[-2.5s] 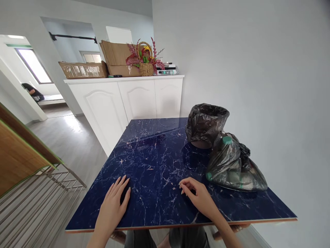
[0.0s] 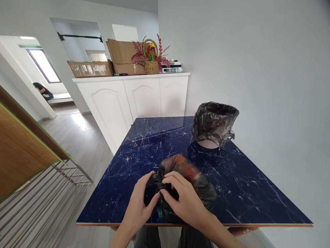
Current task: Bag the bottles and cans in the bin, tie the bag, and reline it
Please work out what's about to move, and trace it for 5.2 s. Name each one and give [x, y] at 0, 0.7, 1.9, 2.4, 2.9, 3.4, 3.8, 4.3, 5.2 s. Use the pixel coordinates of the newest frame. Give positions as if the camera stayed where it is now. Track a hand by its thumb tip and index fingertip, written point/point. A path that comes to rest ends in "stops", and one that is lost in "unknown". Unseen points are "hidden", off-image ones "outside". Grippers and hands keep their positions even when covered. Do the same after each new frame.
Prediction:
black plastic bag: [187, 180] [175, 180] [172, 176] [175, 193] [173, 189] [172, 184] [175, 179] stops
clear bottle with teal cap: hidden hidden hidden hidden [174, 199] [174, 199] [176, 191] [104, 171] [118, 151]
left hand: [153, 190]/[153, 173] [135, 177]/[132, 168] [156, 190]/[159, 183] [146, 209]/[145, 210] [146, 196]/[147, 191] [161, 201]/[157, 183] [159, 195]/[156, 192] [77, 164]/[87, 158] [113, 136]/[110, 134]
right hand: [165, 188]/[162, 186] [210, 168]/[214, 159] [173, 202]/[160, 191] [189, 218]/[182, 205] [187, 209]/[178, 188] [193, 202]/[186, 182] [199, 193]/[198, 172] [199, 188]/[199, 170] [200, 187]/[199, 171]

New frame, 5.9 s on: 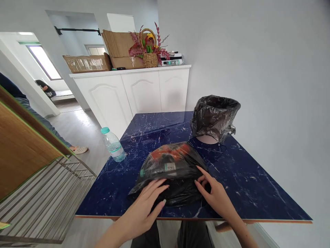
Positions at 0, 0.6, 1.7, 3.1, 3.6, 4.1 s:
clear bottle with teal cap: [160, 169] [162, 171] [159, 175] [101, 159] stops
left hand: [162, 204]/[171, 187] [154, 179]/[153, 166] [142, 182]/[143, 176] [95, 145]/[83, 140] [115, 164]/[110, 157] [162, 179]/[166, 168]
right hand: [197, 182]/[197, 166] [197, 181]/[197, 167] [197, 181]/[196, 172] [197, 181]/[195, 173] [197, 181]/[195, 173] [197, 181]/[196, 170]

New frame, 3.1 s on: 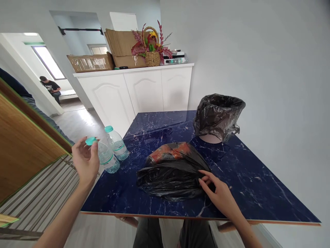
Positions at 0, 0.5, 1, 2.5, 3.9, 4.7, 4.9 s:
orange soda can: hidden hidden hidden [130, 169] [98, 179] stops
left hand: [99, 143]/[87, 138] [119, 162]/[114, 155] [165, 177]/[169, 167] [123, 171]/[129, 170] [110, 182]/[96, 180] [169, 164]/[173, 158] [180, 157]/[180, 152]

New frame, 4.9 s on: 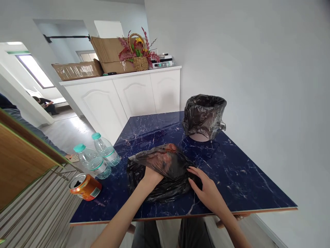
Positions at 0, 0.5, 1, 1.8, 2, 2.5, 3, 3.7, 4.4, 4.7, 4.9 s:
black plastic bag: [164, 171] [167, 170] [164, 174] [162, 174] [162, 174] [163, 175] [163, 177] [155, 184] [153, 200] [155, 215] [151, 214]
orange soda can: [165, 156] [160, 183] [116, 154] [123, 145] [121, 146] [116, 150] stops
left hand: [170, 159]/[170, 154] [158, 192]/[156, 177] [112, 163]/[113, 147] [121, 149]/[123, 141] [121, 150]/[122, 142] [138, 146]/[137, 138] [136, 177]/[145, 167] [118, 168]/[127, 158] [117, 166]/[120, 158] [111, 171]/[116, 166] [114, 170]/[118, 162]
right hand: [190, 179]/[188, 168] [189, 179]/[188, 166] [189, 181]/[188, 168] [190, 180]/[187, 168] [189, 181]/[187, 168] [190, 181]/[187, 169] [188, 184]/[187, 171] [181, 194]/[186, 184] [192, 231]/[190, 216] outside outside/[192, 228]

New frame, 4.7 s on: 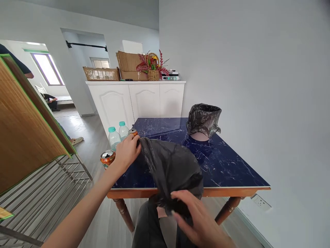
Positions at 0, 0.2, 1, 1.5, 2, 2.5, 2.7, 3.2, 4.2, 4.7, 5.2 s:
black plastic bag: [171, 169] [165, 176] [180, 170] [187, 172] [188, 173] [183, 173] [176, 168] [178, 172] [183, 166] [182, 164] [175, 167]
left hand: [138, 143]/[140, 142] [141, 142]/[142, 139] [145, 142]/[146, 142] [183, 206]/[185, 176] [182, 224]/[189, 181] [161, 179]/[163, 183] [150, 163]/[151, 169] [154, 144]/[169, 155] [172, 166]/[172, 155] [166, 188]/[178, 178] [149, 171]/[158, 166]
right hand: [179, 210]/[174, 194] [200, 182]/[197, 169] [199, 151]/[199, 153] [199, 153]/[199, 155] [199, 154]/[199, 156] [201, 152]/[201, 154] [200, 152]/[202, 153] [199, 154]/[202, 153] [204, 150]/[207, 149] [202, 166]/[198, 156] [205, 192]/[196, 171]

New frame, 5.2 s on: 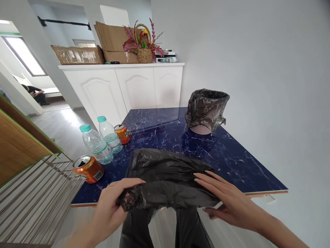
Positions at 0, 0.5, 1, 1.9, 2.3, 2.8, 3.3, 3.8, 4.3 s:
black plastic bag: [170, 179] [171, 174] [167, 174] [167, 171] [172, 170] [174, 183] [186, 174] [190, 169] [188, 172]
left hand: [133, 191]/[145, 184] [167, 182]/[175, 162] [173, 176]/[175, 159] [136, 188]/[143, 170] [120, 207]/[129, 188] [112, 213]/[122, 200] [175, 200]/[183, 179] [197, 193]/[197, 169] [182, 191]/[181, 166]
right hand: [209, 207]/[198, 181] [202, 170]/[199, 167] [175, 178]/[175, 158] [190, 171]/[184, 158] [159, 205]/[155, 174] [160, 213]/[146, 197] [201, 165]/[194, 158] [188, 169]/[185, 151] [189, 185]/[186, 161]

